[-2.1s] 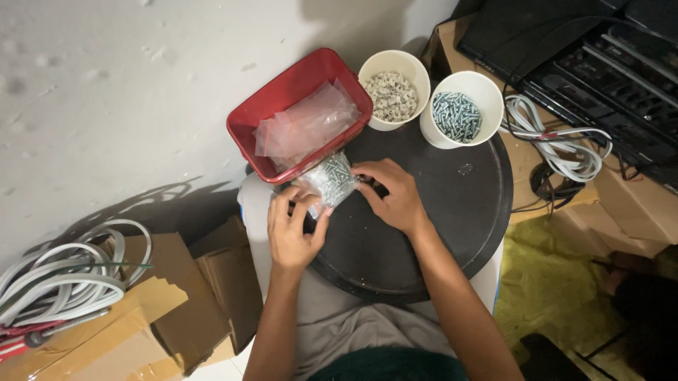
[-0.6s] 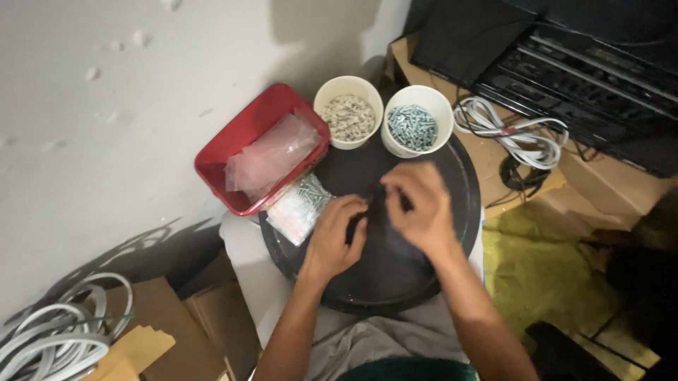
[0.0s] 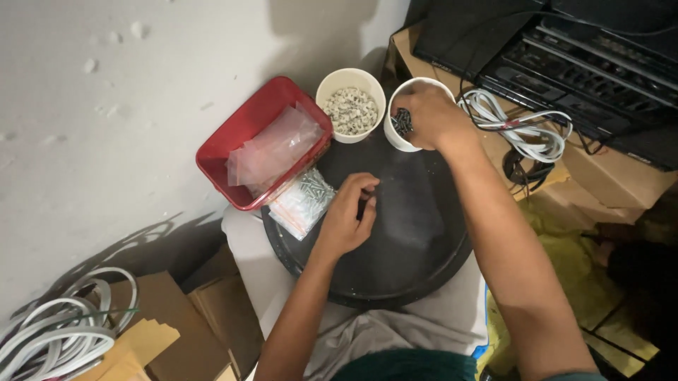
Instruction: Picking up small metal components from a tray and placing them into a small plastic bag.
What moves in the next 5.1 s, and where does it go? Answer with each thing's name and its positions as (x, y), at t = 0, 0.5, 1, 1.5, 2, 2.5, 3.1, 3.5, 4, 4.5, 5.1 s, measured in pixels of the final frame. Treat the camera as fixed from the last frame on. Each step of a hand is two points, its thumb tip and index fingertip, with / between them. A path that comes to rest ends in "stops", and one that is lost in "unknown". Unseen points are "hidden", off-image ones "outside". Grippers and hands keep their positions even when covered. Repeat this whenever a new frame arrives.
handful of small metal screws: hidden hidden hidden (403, 130) (408, 124) (417, 114) (419, 115) (423, 113) (429, 110) (435, 104) (414, 180)
right hand: (409, 137)/(395, 116) (406, 135)/(395, 122) (402, 135)/(398, 121) (405, 136)/(397, 129) (401, 133)/(394, 126) (411, 127)/(404, 126) (412, 126)/(402, 124) (414, 126)/(408, 120) (422, 125)/(408, 115) (426, 115)/(418, 104) (405, 182)/(399, 169)

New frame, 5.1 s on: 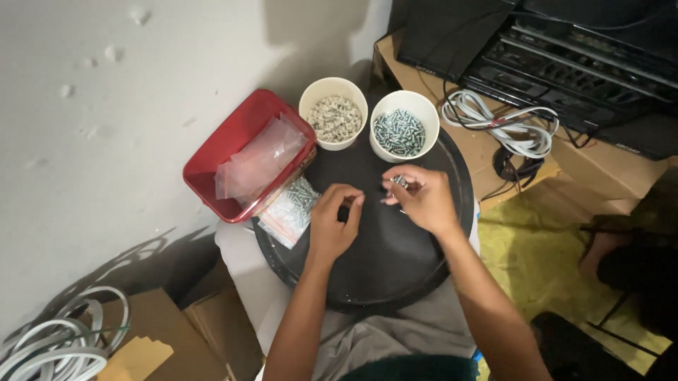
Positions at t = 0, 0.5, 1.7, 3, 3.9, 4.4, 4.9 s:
right hand: (392, 185)/(385, 172) (381, 186)/(378, 190) (460, 162)/(435, 176) (471, 165)/(443, 169) (442, 191)/(426, 175) (416, 172)/(397, 171) (438, 185)/(430, 178)

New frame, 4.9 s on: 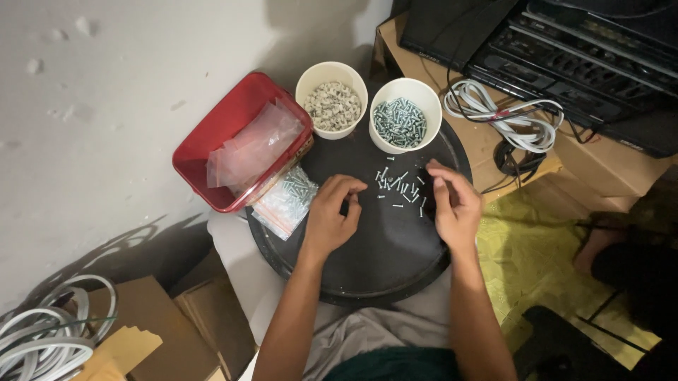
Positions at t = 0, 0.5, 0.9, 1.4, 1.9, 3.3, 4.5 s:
handful of small metal screws: (399, 187) (401, 189) (398, 188) (397, 181) (392, 183) (384, 182) (378, 183)
left hand: (352, 196)/(365, 188) (353, 197)/(366, 189) (350, 196)/(365, 190) (342, 196)/(350, 190) (362, 202)/(357, 186) stops
right hand: (438, 178)/(430, 171) (425, 212)/(430, 190) (422, 225)/(422, 221) (356, 207)/(353, 205) (404, 198)/(404, 192) (393, 192)/(392, 190) (378, 189)/(380, 181)

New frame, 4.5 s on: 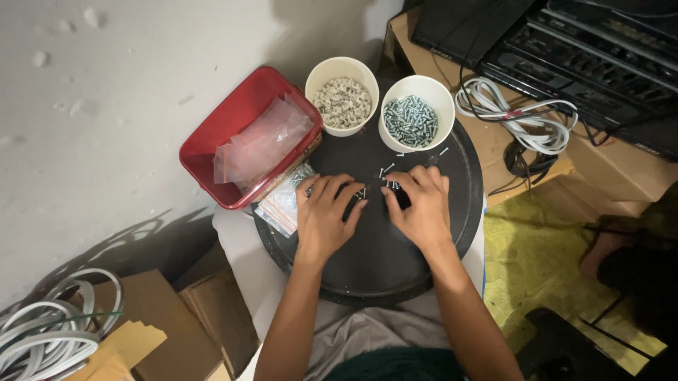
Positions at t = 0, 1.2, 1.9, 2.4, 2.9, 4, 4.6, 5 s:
right hand: (386, 190)/(388, 181) (392, 184)/(390, 175) (391, 192)/(396, 188) (385, 198)/(388, 188) (383, 206)/(385, 187) (382, 208)/(373, 193) (394, 194)/(388, 190) (392, 184)/(388, 181)

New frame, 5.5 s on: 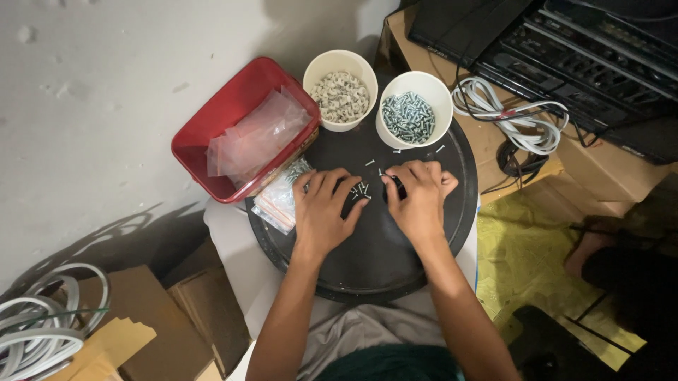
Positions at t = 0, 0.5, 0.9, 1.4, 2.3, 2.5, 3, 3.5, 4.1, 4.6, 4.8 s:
handful of small metal screws: (371, 185) (365, 186) (362, 187) (361, 189) (392, 188) (392, 188) (387, 189) (387, 188) (381, 193) stops
left hand: (367, 199)/(358, 180) (366, 198)/(357, 179) (365, 199)/(355, 173) (363, 200)/(353, 171) (365, 197)/(361, 186) (364, 197)/(361, 186) (369, 207)/(364, 183) (373, 211)/(366, 186) (377, 226)/(365, 182) stops
right hand: (388, 179)/(387, 174) (374, 173)/(368, 161) (380, 188)/(366, 157) (375, 197)/(360, 179) (425, 213)/(425, 201) (425, 212)/(425, 203) (379, 211)/(373, 209) (412, 200)/(410, 193) (423, 198)/(425, 187) (428, 192)/(426, 186) (422, 196)/(419, 191)

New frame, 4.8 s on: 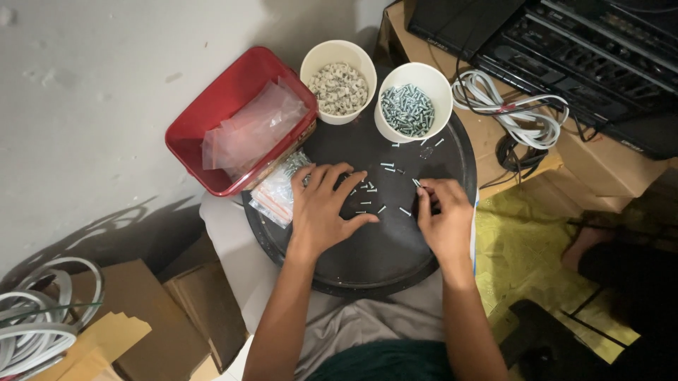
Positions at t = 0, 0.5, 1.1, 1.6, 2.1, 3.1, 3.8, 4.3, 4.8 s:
handful of small metal screws: (381, 186) (379, 189) (369, 186) (356, 181) (350, 182) (366, 181) (366, 181) (370, 180) (372, 179)
left hand: (378, 219)/(364, 174) (378, 218)/(365, 172) (373, 217)/(363, 169) (363, 212)/(355, 161) (362, 216)/(346, 154) (368, 213)/(352, 166) (366, 209)/(355, 164) (363, 200)/(355, 167) (357, 191)/(358, 162)
right hand: (421, 190)/(418, 185) (428, 164)/(439, 142) (373, 185)/(382, 155) (354, 182)/(352, 153) (355, 175)/(344, 153) (389, 221)/(408, 188) (397, 234)/(391, 229) (390, 187)/(390, 162) (383, 190)/(380, 159)

